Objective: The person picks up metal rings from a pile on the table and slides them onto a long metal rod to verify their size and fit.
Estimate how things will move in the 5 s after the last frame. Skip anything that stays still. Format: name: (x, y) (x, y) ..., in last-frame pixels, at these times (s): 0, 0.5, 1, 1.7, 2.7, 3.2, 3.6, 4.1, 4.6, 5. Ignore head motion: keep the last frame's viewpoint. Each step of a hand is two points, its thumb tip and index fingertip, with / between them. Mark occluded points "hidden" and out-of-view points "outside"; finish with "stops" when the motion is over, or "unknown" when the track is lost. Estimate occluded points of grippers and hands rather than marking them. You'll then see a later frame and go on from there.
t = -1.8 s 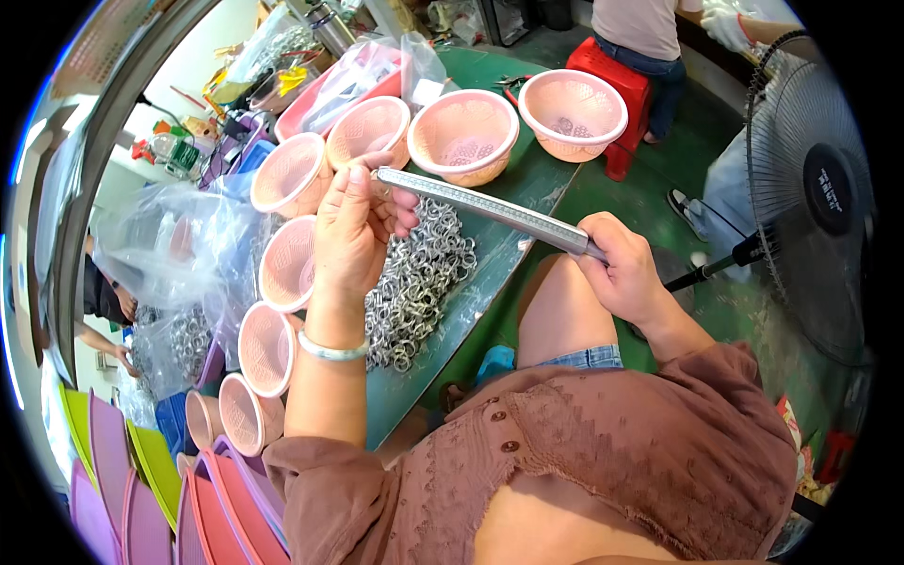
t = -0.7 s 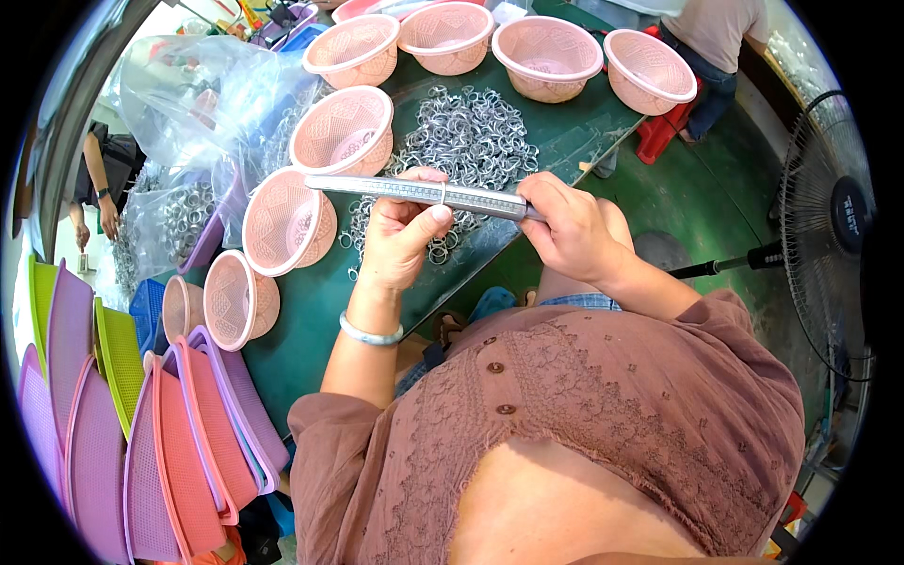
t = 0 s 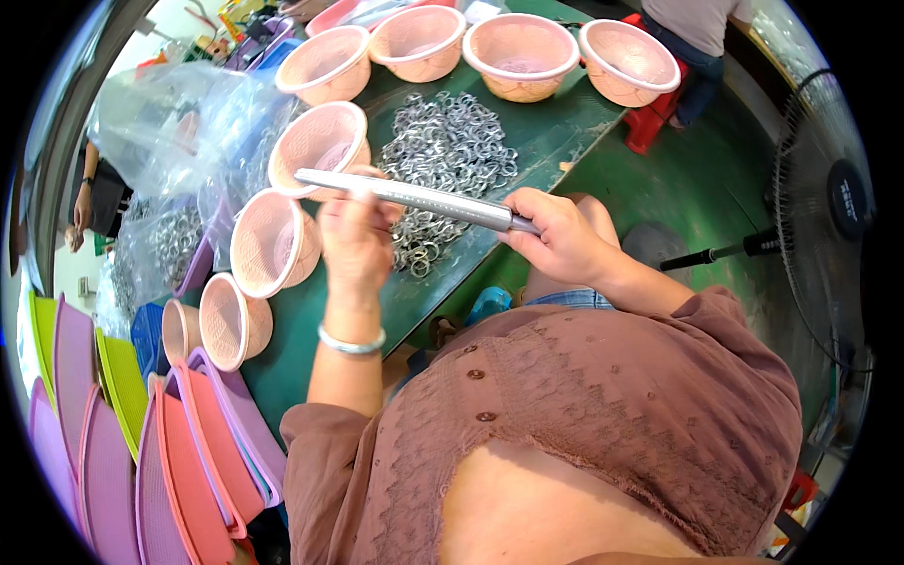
metal ring sizing rod: (418, 196) (577, 138) (556, 159) (530, 174) (496, 169) (493, 172) (498, 172) (517, 179) (547, 149) (548, 150)
silver metal ring: hidden hidden hidden (448, 115) (493, 166) (492, 169) (493, 166) (405, 106) (387, 5) (388, 1)
left hand: (366, 185)/(374, 174) (483, 20)/(470, 20) (486, 145)/(480, 141) (440, 113)/(452, 104) (496, 180)/(496, 146) (495, 184)/(492, 153) (489, 176)/(487, 150) (409, 114)/(403, 101) (406, 7)/outside (405, 2)/outside
right hand: (508, 236)/(507, 220) (601, 220)/(597, 213) (589, 227)/(590, 225) (582, 232)/(588, 220) (571, 216)/(578, 204) (565, 219)/(572, 209) (569, 220)/(575, 211) (581, 222)/(589, 213) (588, 213)/(594, 203) (589, 216)/(594, 204)

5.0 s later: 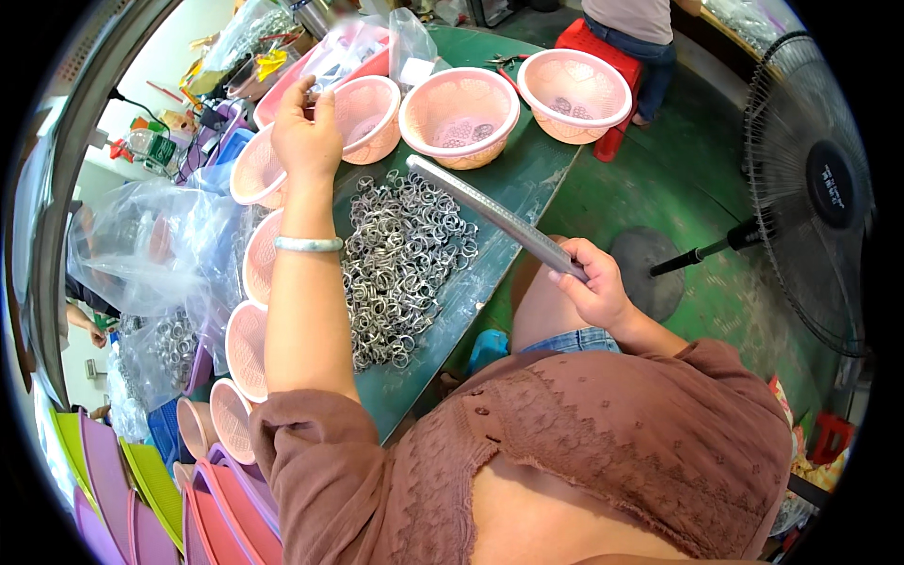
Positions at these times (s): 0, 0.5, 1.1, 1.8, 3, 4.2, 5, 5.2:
metal ring sizing rod: (501, 218) (503, 214) (485, 226) (475, 245) (441, 267) (445, 259) (534, 241) (548, 234)
silver metal ring: hidden hidden hidden (376, 217) (463, 271) (468, 264) (525, 74) hidden
left hand: (328, 91)/(315, 80) (345, 117)/(332, 98) (378, 224)/(376, 219) (376, 223)/(371, 218) (465, 284)/(459, 254) (474, 279)/(465, 245) (533, 79)/(510, 60) (499, 97)/(487, 89)
right hand: (554, 277)/(557, 263) (555, 277)/(557, 266) (542, 281)/(546, 270) (538, 285)/(544, 272) (525, 288)/(524, 275) (529, 287)/(530, 273) (583, 291)/(587, 284) (590, 289)/(594, 284)

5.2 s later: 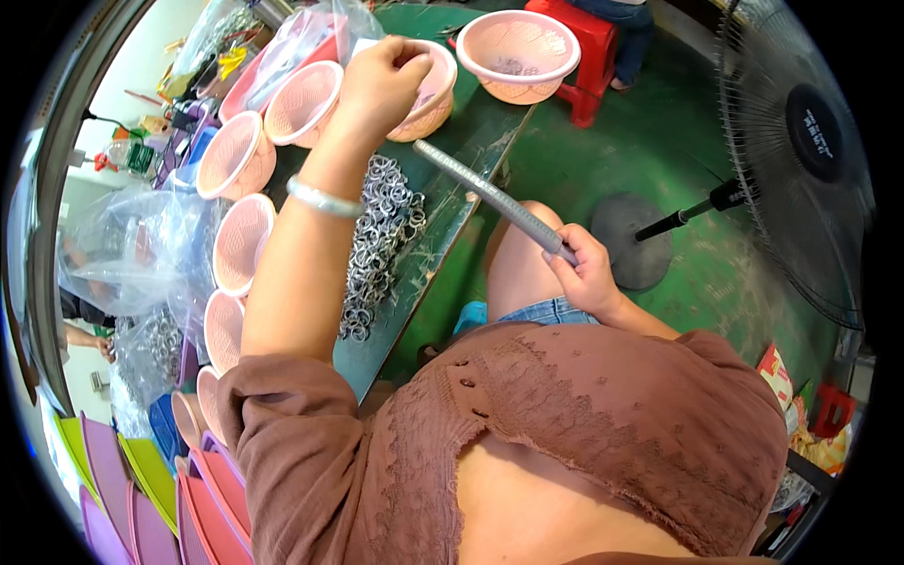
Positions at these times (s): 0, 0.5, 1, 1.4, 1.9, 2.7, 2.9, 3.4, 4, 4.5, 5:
metal ring sizing rod: (499, 199) (471, 207) (460, 212) (424, 216) (427, 217) (427, 219) (427, 219) (422, 209) (464, 193) (485, 182) (464, 201)
silver metal ring: hidden hidden (376, 183) (434, 218) (438, 219) (439, 221) (439, 221) (436, 213) (363, 147) hidden hidden
left hand: (428, 66)/(419, 61) (394, 201)/(387, 197) (379, 192)/(368, 179) (436, 233)/(435, 202) (444, 237)/(439, 204) (444, 239)/(441, 210) (444, 239)/(441, 210) (438, 229)/(433, 198) (357, 153)/(363, 139) (353, 110)/(344, 107) (354, 183)/(353, 187)
right hand: (549, 253)/(553, 248) (531, 253)/(535, 244) (531, 253)/(529, 242) (508, 250)/(511, 235) (511, 250)/(514, 235) (509, 252)/(513, 238) (509, 253)/(512, 239) (505, 252)/(509, 235) (532, 239)/(533, 225) (536, 245)/(533, 229) (523, 252)/(524, 242)

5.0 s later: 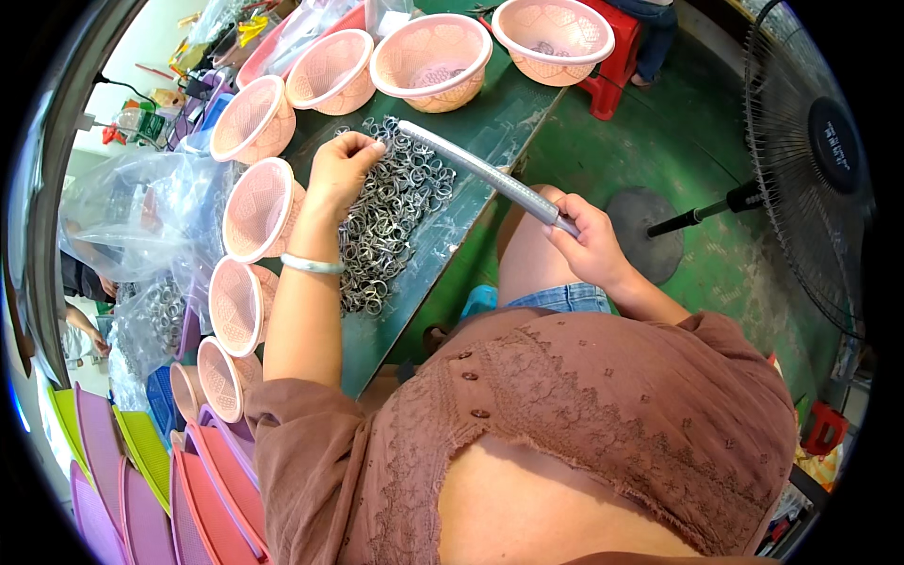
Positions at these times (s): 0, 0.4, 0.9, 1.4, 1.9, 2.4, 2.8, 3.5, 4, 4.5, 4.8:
metal ring sizing rod: (494, 175) (473, 180) (445, 184) (435, 197) (427, 206) (409, 214) (404, 201) (481, 170) (459, 181) (441, 196) (417, 206)
silver metal ring: (383, 143) (372, 144) (444, 183) (435, 197) (429, 206) (410, 215) (399, 195) hidden hidden hidden hidden
silver metal ring: hidden hidden hidden hidden hidden hidden hidden hidden hidden (377, 178) (427, 206)
left hand: (382, 148)/(380, 152) (363, 145)/(370, 142) (444, 196)/(447, 171) (439, 215)/(439, 185) (433, 224)/(433, 193) (415, 232)/(412, 203) (396, 204)/(399, 186) (320, 91)/(309, 85) (353, 177)/(349, 176) (369, 177)/(368, 160) (425, 215)/(423, 187)
right hand: (550, 231)/(552, 221) (540, 229)/(545, 214) (529, 227)/(534, 214) (521, 231)/(526, 218) (515, 234)/(519, 223) (499, 237)/(498, 226) (487, 240)/(491, 225) (536, 231)/(542, 221) (522, 233)/(528, 223) (512, 236)/(521, 224) (503, 233)/(509, 221)

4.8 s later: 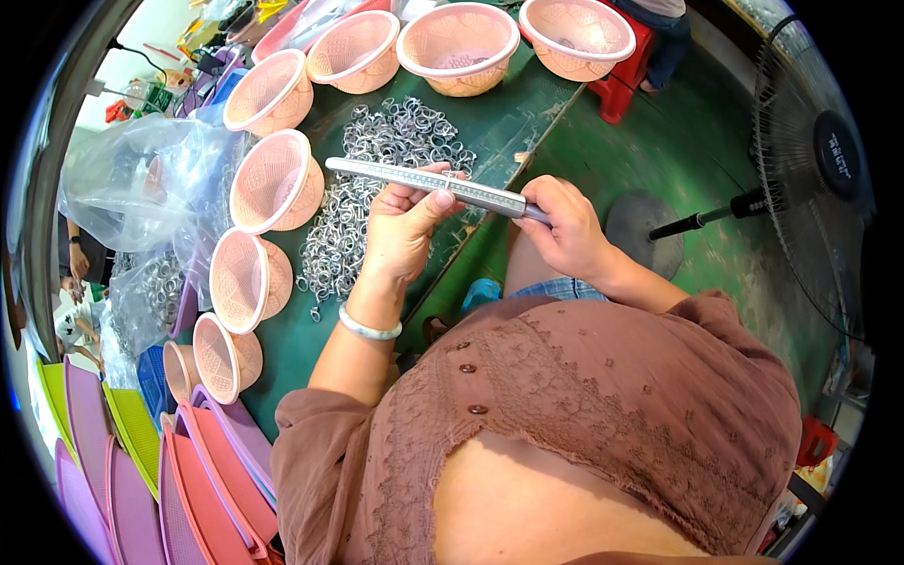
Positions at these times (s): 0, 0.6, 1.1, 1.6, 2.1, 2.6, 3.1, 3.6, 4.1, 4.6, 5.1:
metal ring sizing rod: (439, 184) (440, 182) (442, 186) (454, 167) (472, 157) (470, 161) (484, 153) (559, 154) (568, 152) (574, 158) (555, 166)
silver metal ring: (449, 184) (454, 185) (459, 189) (472, 171) (493, 160) (491, 165) (499, 155) (475, 71) (453, 77) (546, 4) hidden
left hand: (448, 192)/(446, 165) (459, 197)/(442, 159) (465, 201)/(448, 160) (475, 182)/(451, 141) (490, 174)/(488, 146) (489, 177)/(488, 153) (505, 167)/(485, 129) (461, 71)/(474, 65) (414, 65)/(472, 67) outside/(530, 3) (427, 156)/(420, 153)
right hand: (522, 216)/(529, 204) (525, 221)/(528, 205) (526, 216)/(534, 203) (535, 212)/(545, 200) (549, 207)/(562, 192) (555, 207)/(555, 192) (559, 212)/(572, 199) (613, 219)/(622, 210) (616, 223)/(622, 216) (613, 234)/(616, 225) (598, 231)/(603, 225)

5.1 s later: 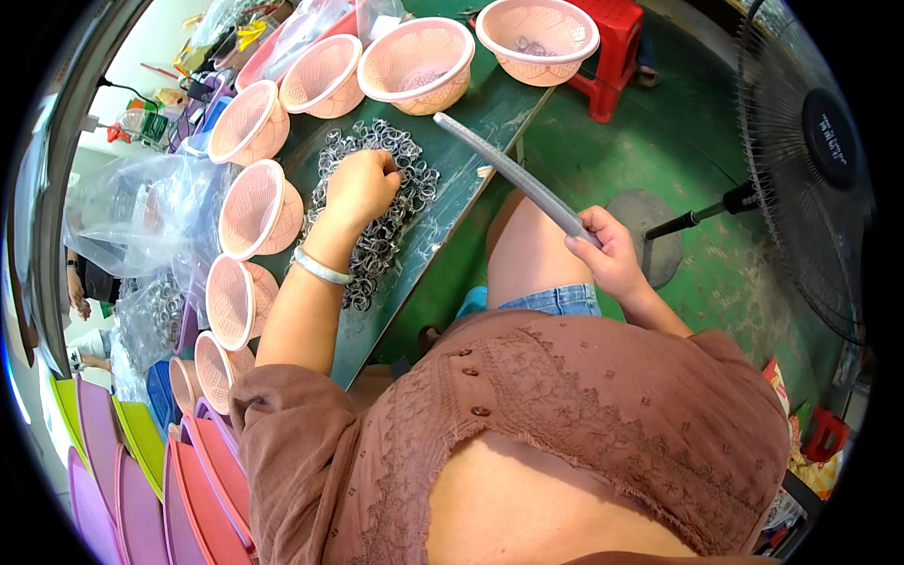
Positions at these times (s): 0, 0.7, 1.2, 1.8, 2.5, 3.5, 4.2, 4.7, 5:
metal ring sizing rod: (521, 178) (466, 197) (436, 202) (438, 202) (491, 176) (475, 194) (395, 242) (335, 309) (323, 330)
silver metal ring: hidden (414, 180) (447, 203) (450, 204) hidden hidden hidden hidden hidden
silver metal ring: hidden hidden hidden hidden hidden (377, 157) (333, 241) (287, 327) (279, 351)
left hand: (395, 177)/(390, 175) (411, 190)/(404, 160) (445, 217)/(447, 188) (451, 219)/(450, 187) (353, 67)/(359, 71) (370, 162)/(378, 148) (332, 256)/(335, 227) (296, 340)/(285, 315) (289, 362)/(275, 339)
right hand: (569, 241)/(575, 234) (536, 238)/(541, 226) (519, 238)/(528, 224) (519, 237)/(528, 224) (546, 237)/(549, 229) (538, 237)/(546, 228) (487, 255)/(487, 243) (424, 291)/(414, 281) (408, 304)/(395, 297)

